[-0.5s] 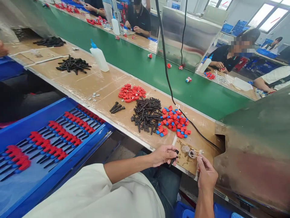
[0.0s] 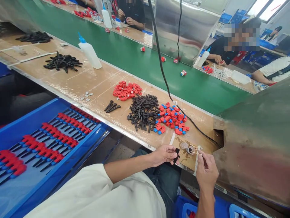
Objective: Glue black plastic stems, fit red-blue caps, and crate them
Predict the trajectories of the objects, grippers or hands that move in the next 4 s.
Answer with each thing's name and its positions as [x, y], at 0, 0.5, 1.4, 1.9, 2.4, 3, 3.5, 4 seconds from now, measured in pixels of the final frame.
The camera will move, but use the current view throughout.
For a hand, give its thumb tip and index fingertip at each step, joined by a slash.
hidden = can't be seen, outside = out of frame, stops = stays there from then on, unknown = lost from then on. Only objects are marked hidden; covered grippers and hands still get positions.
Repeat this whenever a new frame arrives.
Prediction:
bunch of black plastic stems: [176, 156] [178, 156] [186, 160] [184, 162] [182, 166] [181, 165] [180, 165] [180, 162]
wooden glue swab: [197, 153] [199, 152] [198, 158] [194, 159] [193, 162] [192, 162] [197, 150] [197, 150]
left hand: [179, 155]/[179, 155] [182, 153]/[178, 155] [189, 159]/[188, 161] [188, 161]/[184, 164] [186, 165]/[183, 166] [184, 164]/[183, 166] [182, 163]/[183, 166] [183, 161]/[182, 163]
right hand: [199, 155]/[196, 151] [204, 153]/[204, 153] [204, 160]/[203, 158] [198, 163]/[195, 159] [202, 167]/[199, 164] [199, 169]/[198, 165] [202, 155]/[199, 151] [202, 152]/[200, 151]

